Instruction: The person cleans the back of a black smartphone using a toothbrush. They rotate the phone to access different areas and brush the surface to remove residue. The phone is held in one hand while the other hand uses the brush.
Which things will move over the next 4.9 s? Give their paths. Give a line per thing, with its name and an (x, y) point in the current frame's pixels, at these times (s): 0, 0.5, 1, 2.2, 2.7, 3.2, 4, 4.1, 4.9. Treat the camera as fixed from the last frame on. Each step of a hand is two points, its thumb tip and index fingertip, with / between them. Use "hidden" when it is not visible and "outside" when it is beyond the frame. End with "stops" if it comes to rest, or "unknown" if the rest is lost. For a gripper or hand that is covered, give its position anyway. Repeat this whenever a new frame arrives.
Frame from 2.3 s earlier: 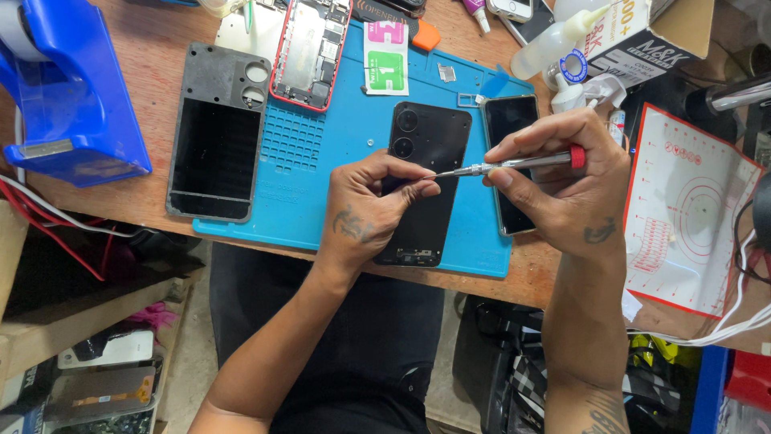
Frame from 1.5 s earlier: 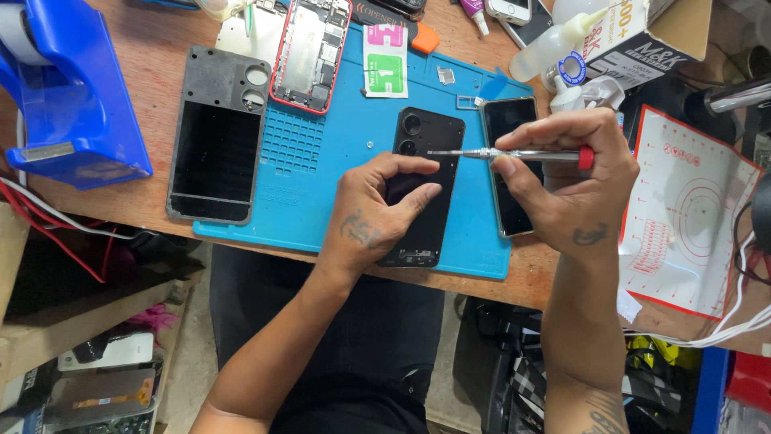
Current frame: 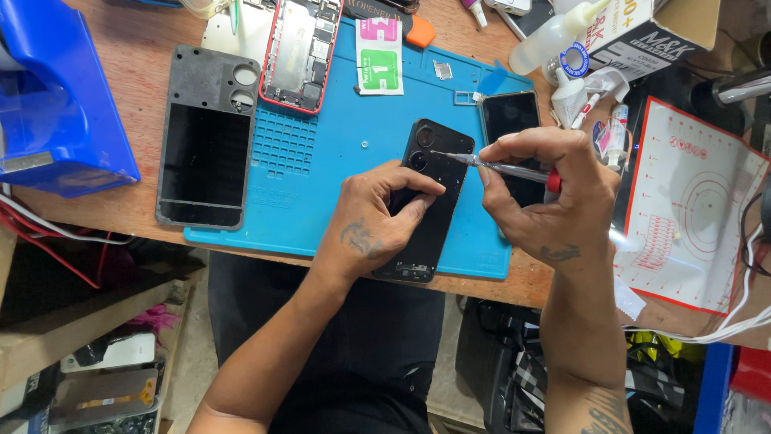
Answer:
black smartphone with two camera lenses: (423, 201) (423, 202) (423, 203) (428, 215) (426, 216) (423, 215) (425, 219) (425, 219) (422, 199)
silver screwdriver with red cap: (499, 168) (500, 169) (502, 170) (522, 146) (513, 141) (512, 145) (501, 159) (502, 162) (522, 90)
right hand: (480, 166)/(518, 141) (479, 168)/(523, 144) (477, 164)/(521, 136) (506, 139)/(553, 118) (498, 135)/(543, 113) (496, 139)/(538, 121) (491, 141)/(507, 113) (487, 145)/(508, 125) (513, 85)/(527, 84)

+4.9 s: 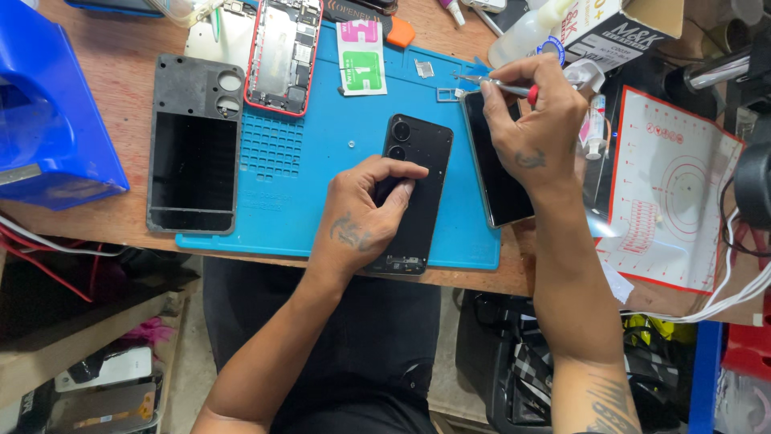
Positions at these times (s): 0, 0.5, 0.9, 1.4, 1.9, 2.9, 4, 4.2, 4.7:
black smartphone with two camera lenses: (408, 195) (405, 192) (401, 192) (401, 192) (400, 192) (404, 200) (345, 162) (342, 161) (330, 145)
silver screwdriver with red cap: (498, 86) (523, 96) (513, 112) (505, 112) (498, 114) (502, 143) (433, 143) (447, 151) (447, 151)
left hand: (412, 186)/(423, 172) (405, 181)/(417, 170) (400, 180)/(414, 169) (402, 180)/(413, 169) (400, 182)/(413, 171) (411, 193)/(418, 143) (342, 151)/(329, 128) (338, 144)/(323, 120) (360, 158)/(348, 116)
right hand: (489, 81)/(502, 80) (516, 89)/(539, 84) (495, 101)/(520, 92) (492, 100)/(517, 90) (491, 109)/(520, 102) (485, 114)/(496, 94) (419, 145)/(437, 141) (386, 181)/(394, 155) (429, 156)/(436, 127)

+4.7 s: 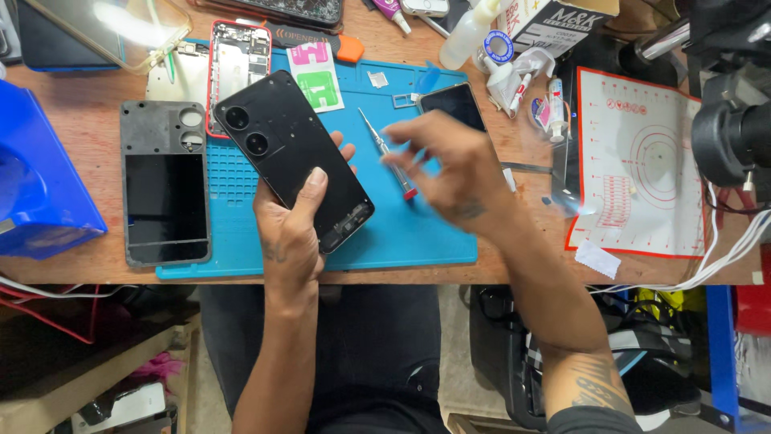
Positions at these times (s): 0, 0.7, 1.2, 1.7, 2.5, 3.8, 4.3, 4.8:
thin metal pry tool: (530, 168) (530, 168) (523, 164) (519, 163) (530, 125) (397, 257) (383, 234) (357, 205)
left hand: (322, 169)/(307, 132) (314, 168)/(319, 136) (284, 160)/(319, 135) (267, 161)/(321, 135) (278, 162)/(320, 138) (323, 177)/(314, 145) stops
right hand: (388, 158)/(389, 131) (513, 173)/(518, 167) (512, 160)/(516, 154) (511, 151)/(518, 147) (517, 108)/(528, 101) (386, 239)/(383, 228) (372, 216)/(368, 204) (351, 192)/(346, 179)

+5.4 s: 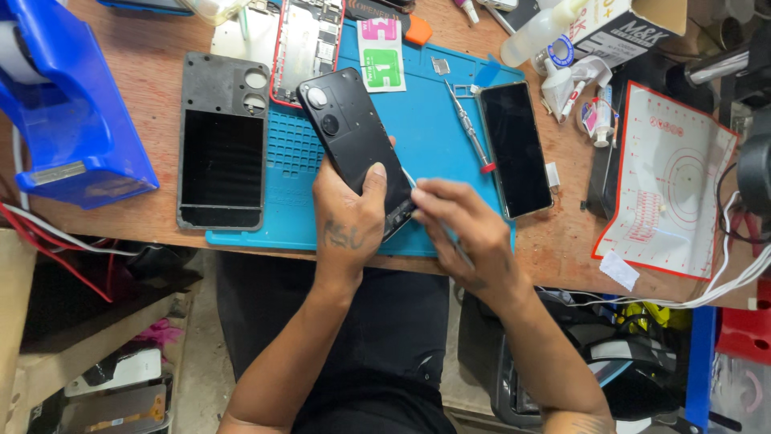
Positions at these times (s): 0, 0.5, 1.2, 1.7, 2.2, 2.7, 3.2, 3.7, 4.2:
black smartphone with two camera lenses: (355, 154) (361, 155) (358, 156) (360, 156) (369, 160) (380, 168) (385, 169) (379, 166) (397, 181)
thin metal pry tool: (438, 221) (444, 248) (425, 190) (415, 173) (411, 142) (458, 114) (463, 126) (443, 193) (491, 131)
left hand: (378, 167)/(378, 136) (381, 167)/(382, 139) (382, 166)/(377, 143) (385, 167)/(375, 139) (389, 172)/(375, 137) (395, 181)/(399, 140) (400, 182)/(404, 149) (397, 176)/(389, 147) (409, 199)/(420, 160)
right hand: (418, 211)/(417, 191) (430, 238)/(422, 218) (408, 183)/(398, 157) (396, 161)/(385, 130) (380, 113)/(363, 78) (419, 98)/(413, 75) (422, 94)/(421, 75) (419, 171)/(417, 150) (457, 121)/(454, 103)

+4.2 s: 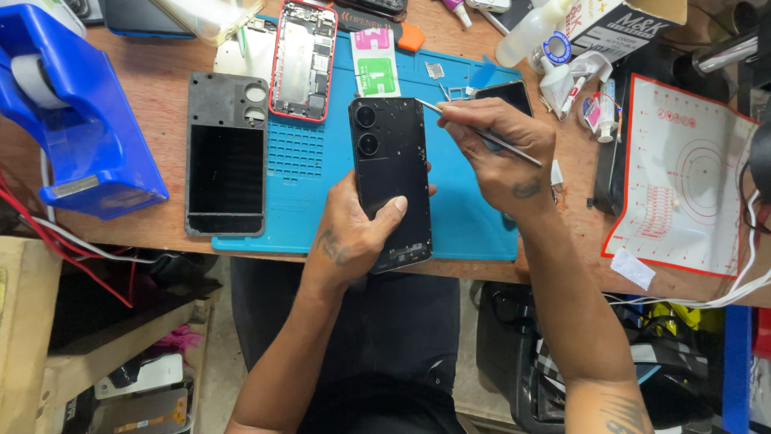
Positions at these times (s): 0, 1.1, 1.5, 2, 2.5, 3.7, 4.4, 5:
black smartphone with two camera lenses: (392, 184) (401, 194) (376, 173) (345, 164) (350, 167) (349, 167) (337, 163) (355, 173)
thin metal pry tool: (479, 133) (438, 167) (419, 204) (405, 259) (429, 272) (446, 262) (434, 242) (413, 165)
left hand: (403, 202)/(413, 164) (409, 213)/(406, 163) (336, 164)/(374, 152) (264, 167)/(360, 135) (298, 150)/(374, 141) (310, 170)/(376, 147) (290, 159)/(370, 145) (312, 157)/(375, 145)
right hand: (446, 125)/(442, 107) (405, 166)/(403, 146) (388, 206)/(383, 190) (381, 259)/(371, 247) (408, 283)/(393, 271) (418, 252)/(413, 243) (417, 222)/(410, 209) (397, 145)/(388, 126)

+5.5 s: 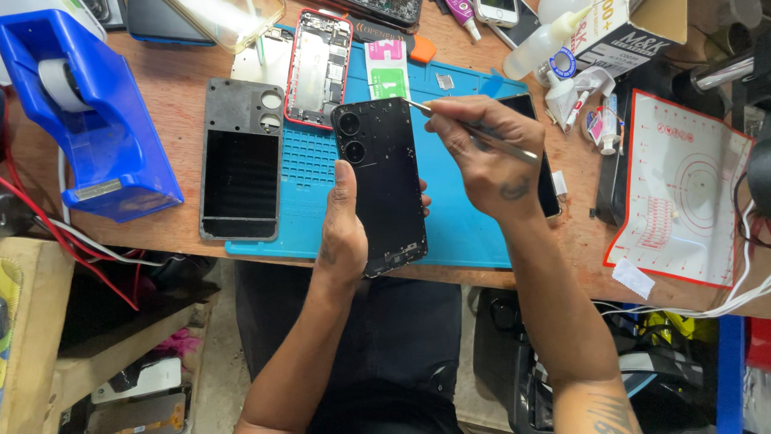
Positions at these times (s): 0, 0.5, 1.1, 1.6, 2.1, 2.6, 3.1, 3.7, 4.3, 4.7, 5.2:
black smartphone with two camera lenses: (379, 187) (393, 191) (394, 194) (383, 189) (386, 190) (406, 195) (404, 191) (403, 192) (400, 194) (400, 195) (382, 180)
thin metal pry tool: (472, 130) (447, 137) (433, 162) (425, 239) (430, 286) (469, 268) (481, 259) (490, 202) (495, 131) (491, 157) (606, 157)
left hand: (334, 163)/(406, 164) (352, 164)/(419, 175) (337, 172)/(396, 155) (304, 163)/(330, 123) (330, 155)/(402, 163) (361, 153)/(422, 152) (359, 150)/(427, 172) (362, 143)/(438, 172) (356, 158)/(426, 186) (350, 156)/(424, 174) (323, 157)/(406, 162)
right hand: (436, 119)/(433, 105) (404, 123)/(400, 105) (400, 161)/(394, 144) (392, 243)/(389, 232) (404, 298)/(394, 289) (441, 293)/(421, 285) (485, 277)/(446, 272) (469, 219)/(447, 206) (467, 140)/(453, 126) (450, 146)/(445, 132) (587, 165)/(608, 183)

